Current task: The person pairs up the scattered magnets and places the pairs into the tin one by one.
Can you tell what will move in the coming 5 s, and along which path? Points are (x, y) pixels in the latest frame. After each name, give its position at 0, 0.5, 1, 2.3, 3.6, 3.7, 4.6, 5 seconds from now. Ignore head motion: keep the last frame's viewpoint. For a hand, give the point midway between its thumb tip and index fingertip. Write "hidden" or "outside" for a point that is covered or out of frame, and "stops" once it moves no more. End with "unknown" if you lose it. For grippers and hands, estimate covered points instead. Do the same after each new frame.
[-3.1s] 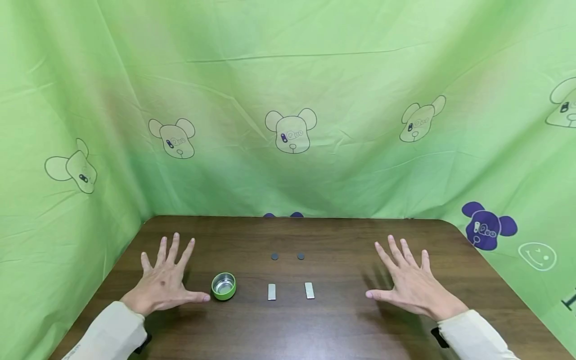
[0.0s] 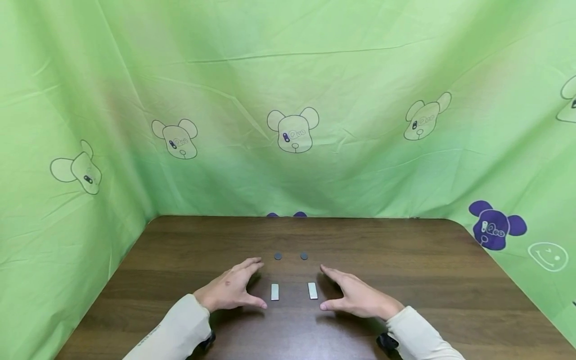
silver rectangular magnet: (275, 292) (275, 292) (275, 292) (278, 290) (289, 289) stops
silver rectangular magnet: (312, 290) (312, 290) (312, 290) (309, 290) (295, 289) stops
left hand: (280, 283) (285, 285) (288, 288) (295, 290) (306, 290) (306, 290) (268, 277) (247, 279)
right hand: (336, 284) (335, 282) (333, 284) (323, 290) (312, 289) stops

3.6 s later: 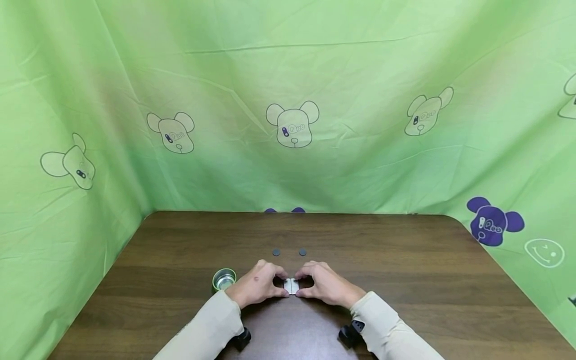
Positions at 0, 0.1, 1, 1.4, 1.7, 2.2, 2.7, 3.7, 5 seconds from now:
silver rectangular magnet: (288, 286) (288, 286) (287, 286) (288, 287) (287, 287) (288, 286) (288, 283) (274, 274) (247, 266)
silver rectangular magnet: (294, 286) (294, 286) (295, 286) (295, 287) (295, 287) (296, 287) (296, 285) (279, 278) (253, 270)
left hand: (305, 287) (305, 287) (266, 274) (246, 276) (238, 281) (239, 282) (243, 281) stops
right hand: (310, 286) (310, 286) (309, 286) (308, 286) (308, 286) (310, 289) (311, 281) (295, 272) (268, 265)

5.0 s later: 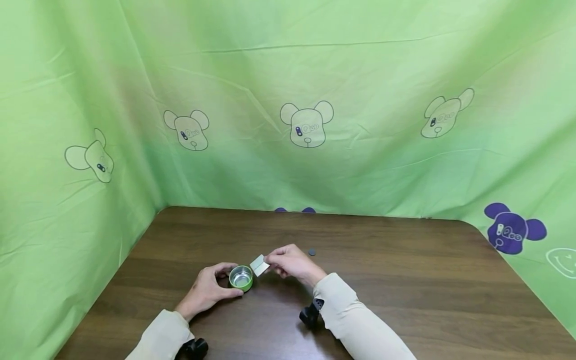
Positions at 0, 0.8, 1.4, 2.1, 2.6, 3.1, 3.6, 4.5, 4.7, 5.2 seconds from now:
silver rectangular magnet: (257, 264) (244, 266) (238, 270) (236, 276) hidden hidden hidden hidden hidden hidden
silver rectangular magnet: (263, 268) (250, 270) (243, 274) (242, 279) hidden hidden hidden hidden hidden hidden
left hand: (257, 280) (257, 279) (257, 279) (257, 279) (257, 279) (257, 280) (268, 260) (296, 249) (298, 250) (302, 252)
right hand: (278, 263) (266, 265) (260, 270) (254, 272) (249, 276) (271, 269) (293, 265) (322, 260) (326, 259) (331, 250)

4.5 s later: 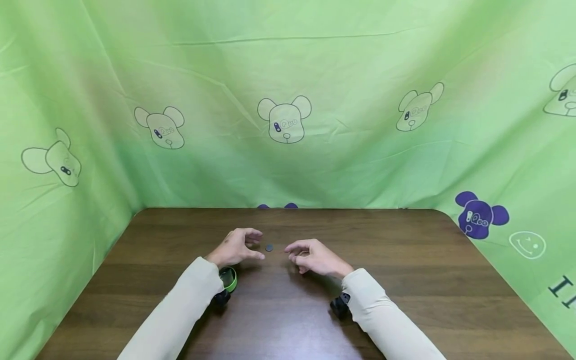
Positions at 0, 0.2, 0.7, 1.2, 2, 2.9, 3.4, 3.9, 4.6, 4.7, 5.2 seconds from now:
dark round magnet: hidden hidden (295, 248) (294, 248) (289, 251) (283, 251) stops
left hand: (279, 246) (281, 246) (284, 249) (284, 248) (289, 249) (291, 249) (291, 250) (285, 250) (248, 260) (246, 265) (242, 279)
right hand: (304, 256) (309, 254) (313, 245) (311, 246) (305, 248) (300, 249) stops

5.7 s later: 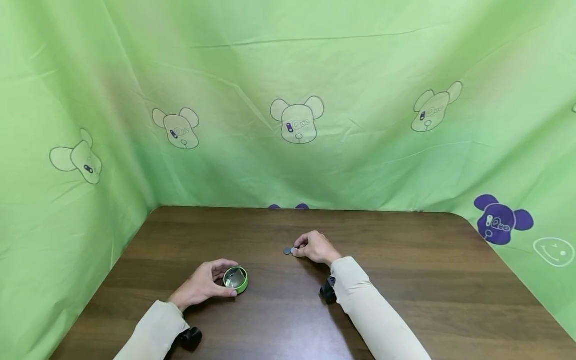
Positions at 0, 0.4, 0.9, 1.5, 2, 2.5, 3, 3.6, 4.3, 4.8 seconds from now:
dark round magnet: (287, 251) (288, 251) (290, 252) (292, 252) (293, 252) (288, 252) (280, 251) (271, 253) (257, 259) (249, 264)
dark round magnet: (293, 250) (294, 250) (295, 248) (295, 249) (295, 249) (291, 249) (284, 247) (274, 249) (260, 255) (253, 260)
right hand: (309, 252) (310, 250) (311, 248) (310, 248) (311, 250) (306, 248) (300, 247) (290, 250) (276, 255) (268, 259)

